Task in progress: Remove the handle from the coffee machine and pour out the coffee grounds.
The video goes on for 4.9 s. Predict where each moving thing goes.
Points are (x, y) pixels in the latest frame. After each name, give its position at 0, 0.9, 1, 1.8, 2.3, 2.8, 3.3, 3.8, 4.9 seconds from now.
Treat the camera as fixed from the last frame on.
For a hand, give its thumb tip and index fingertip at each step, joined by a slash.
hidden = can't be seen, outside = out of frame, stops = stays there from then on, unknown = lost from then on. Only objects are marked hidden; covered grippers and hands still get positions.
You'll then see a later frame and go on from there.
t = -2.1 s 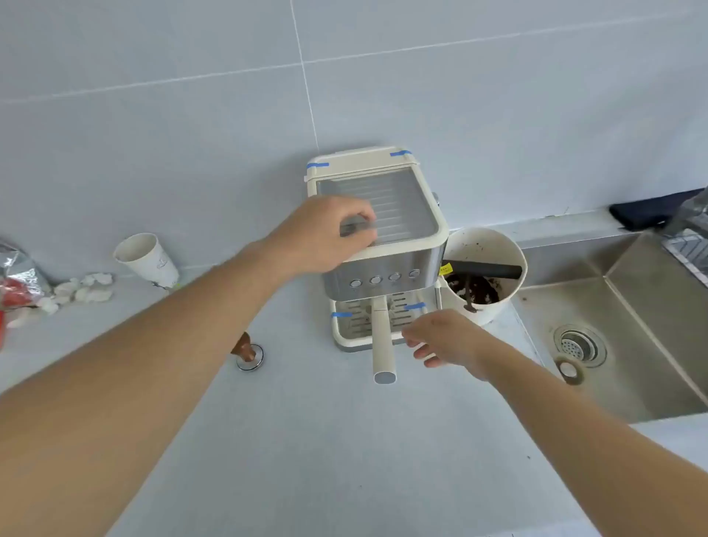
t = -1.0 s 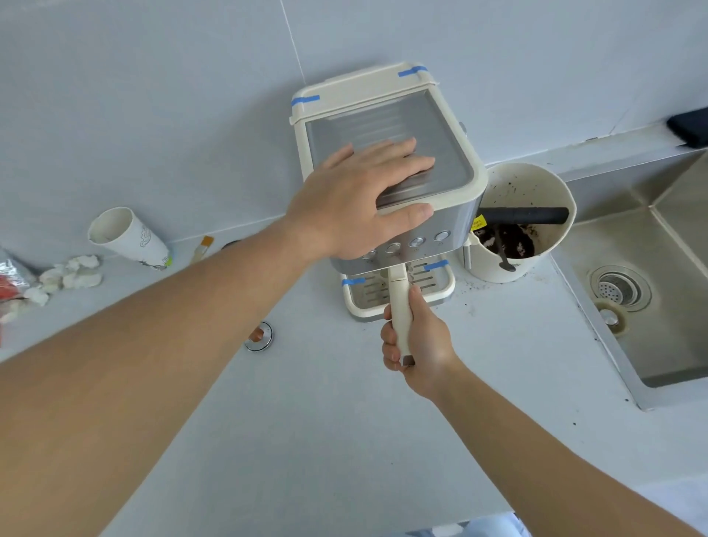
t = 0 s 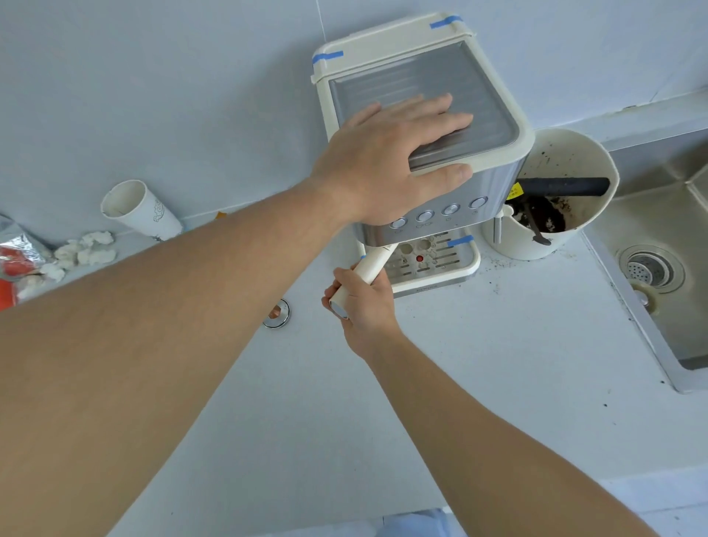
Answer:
portafilter with cream handle: (374, 261) (376, 261) (379, 266) (438, 321) (528, 339) (665, 278) (691, 201) (660, 177) (637, 159)
left hand: (463, 163)/(468, 112) (463, 161)/(467, 107) (465, 162)/(468, 108) (454, 149)/(464, 109) (449, 150)/(455, 112) (474, 132)/(469, 112) (509, 94)/(489, 75) (507, 98)/(482, 76) (501, 100)/(478, 78)
right hand: (334, 276)/(347, 272) (334, 275)/(352, 272) (337, 281)/(353, 277) (405, 369)/(421, 360) (513, 412)/(516, 389) (637, 327)/(641, 329) (679, 221)/(637, 243) (648, 211)/(623, 212) (646, 193)/(629, 169)

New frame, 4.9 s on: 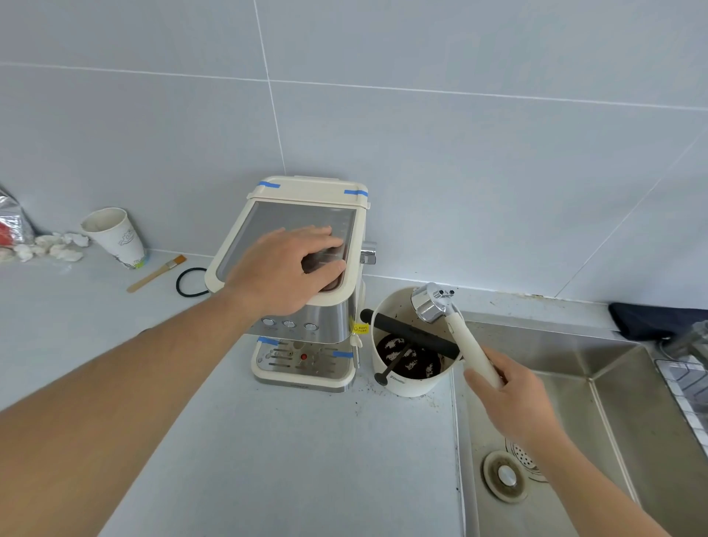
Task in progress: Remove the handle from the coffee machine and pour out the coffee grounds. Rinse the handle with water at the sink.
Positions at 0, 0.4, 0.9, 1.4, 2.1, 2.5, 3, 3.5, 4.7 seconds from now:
portafilter with cream handle: (465, 340) (456, 342) (456, 340) (453, 341) (455, 343) (468, 353) (452, 375) (455, 383) outside
left hand: (341, 261)/(342, 239) (341, 260)/(342, 239) (341, 261)/(342, 238) (341, 261)/(342, 239) (341, 260)/(342, 238) (340, 259)/(342, 238) (338, 264)/(342, 242) (337, 266)/(325, 269) (641, 392)/(652, 395)
right hand: (469, 371)/(464, 346) (466, 373)/(465, 343) (464, 366)/(464, 338) (459, 366)/(461, 338) (461, 370)/(461, 344) (462, 377)/(460, 375) (455, 402)/(436, 391) (447, 430)/(445, 423) outside/(701, 472)

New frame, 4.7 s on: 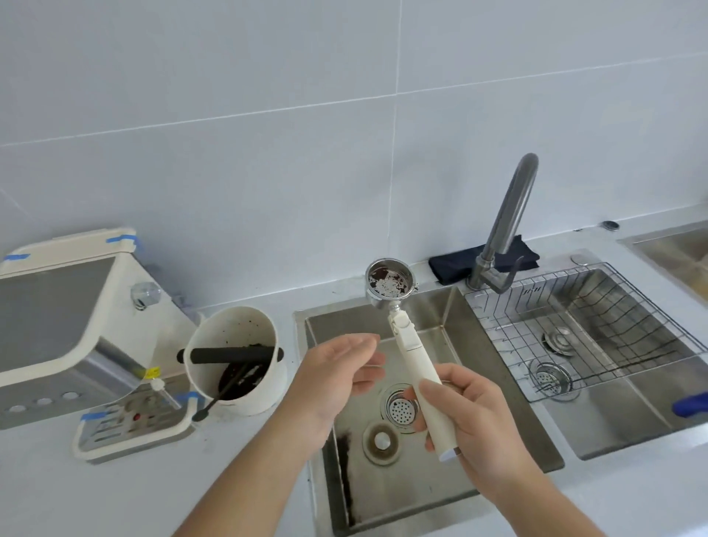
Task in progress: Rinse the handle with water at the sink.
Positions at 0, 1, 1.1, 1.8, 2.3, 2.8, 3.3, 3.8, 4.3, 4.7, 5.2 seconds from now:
portafilter with cream handle: (412, 350) (468, 353) (462, 351) (459, 340) (465, 345) (471, 346) (476, 341) (475, 344) (470, 343) (472, 332) (472, 341)
left hand: (369, 342)/(381, 340) (467, 346)/(470, 342) (461, 346)/(469, 337) (458, 336)/(462, 320) (464, 342)/(473, 327) (471, 340)/(479, 326) (475, 335)/(486, 323) (478, 337)/(491, 331) (476, 335)/(483, 323) (476, 325)/(485, 312) (476, 331)/(483, 322)
right hand: (409, 393)/(410, 390) (490, 385)/(481, 370) (497, 371)/(500, 355) (528, 253)/(530, 247) (523, 258)/(521, 259) (527, 265)/(526, 267) stops

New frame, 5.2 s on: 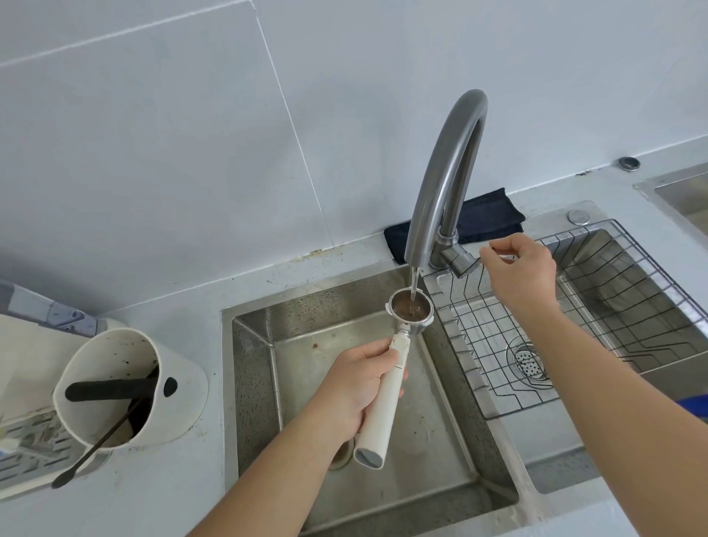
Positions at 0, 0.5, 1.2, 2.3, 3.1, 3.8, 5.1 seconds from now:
portafilter with cream handle: (395, 368) (386, 372) (392, 363) (384, 373) (366, 351) (388, 332) (386, 350)
left hand: (402, 352)/(411, 341) (392, 359)/(404, 335) (396, 350)/(405, 343) (392, 362)/(401, 340) (372, 356)/(382, 325) (397, 333)/(405, 307) (391, 338)/(396, 318)

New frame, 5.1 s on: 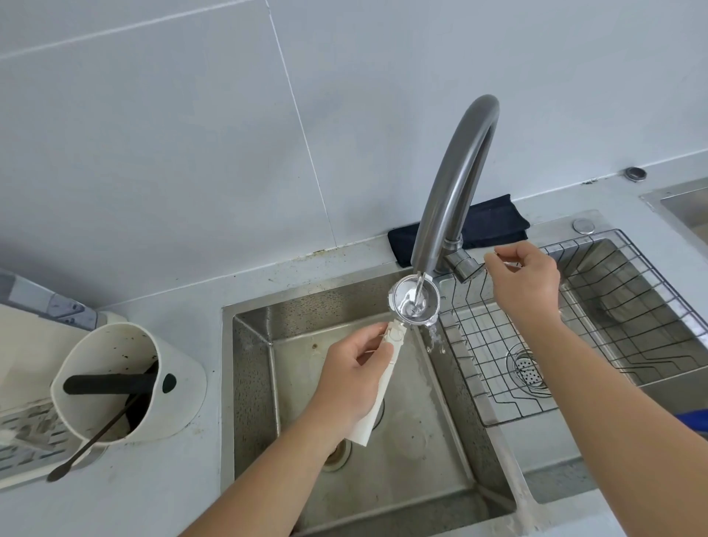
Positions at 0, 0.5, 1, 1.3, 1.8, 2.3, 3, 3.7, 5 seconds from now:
portafilter with cream handle: (387, 353) (398, 369) (403, 359) (405, 339) (417, 301) (417, 306) (406, 358) (401, 372) (385, 348)
left hand: (392, 341)/(399, 321) (401, 357)/(417, 350) (417, 339)/(424, 337) (410, 324)/(420, 319) (414, 287)/(430, 290) (418, 290)/(436, 300) (411, 336)/(428, 347) (417, 357)/(428, 346) (397, 336)/(397, 318)

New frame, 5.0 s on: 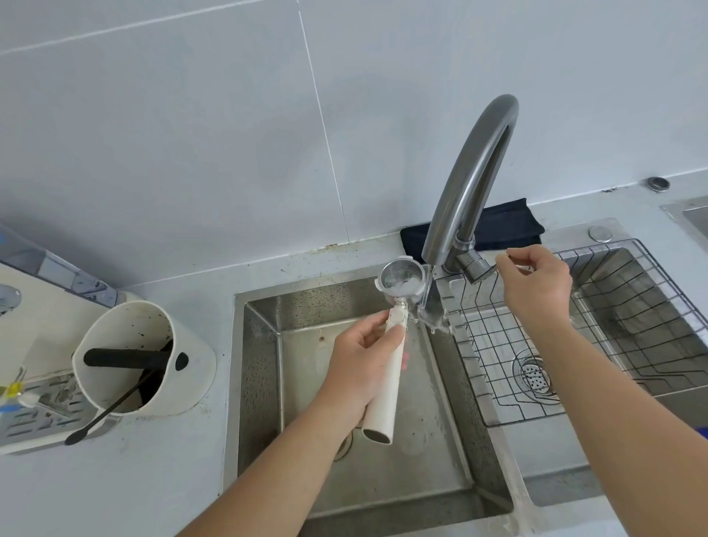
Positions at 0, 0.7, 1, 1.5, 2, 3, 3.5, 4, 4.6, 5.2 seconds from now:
portafilter with cream handle: (393, 341) (423, 305) (428, 315) (412, 358) (387, 366) (315, 351) (302, 362) (306, 404) (319, 400) (264, 431)
metal faucet lever: (508, 266) (509, 265) (509, 265) (510, 265) (510, 265) (497, 260) stops
left hand: (405, 330)/(406, 312) (426, 283)/(431, 293) (433, 297)/(436, 304) (420, 342)/(424, 344) (397, 360)/(407, 342) (315, 359)/(333, 327) (305, 371)/(315, 337) (320, 394)/(316, 376) (325, 392)/(329, 367) (270, 421)/(275, 390)
right hand: (504, 255)/(506, 255) (505, 255)/(505, 254) (505, 255)/(505, 254) (505, 255)/(506, 256) (504, 254)/(506, 255) (499, 241)/(500, 240) (497, 241)/(499, 239) (496, 280)/(510, 262) (323, 454)/(317, 447) (241, 520)/(246, 482)

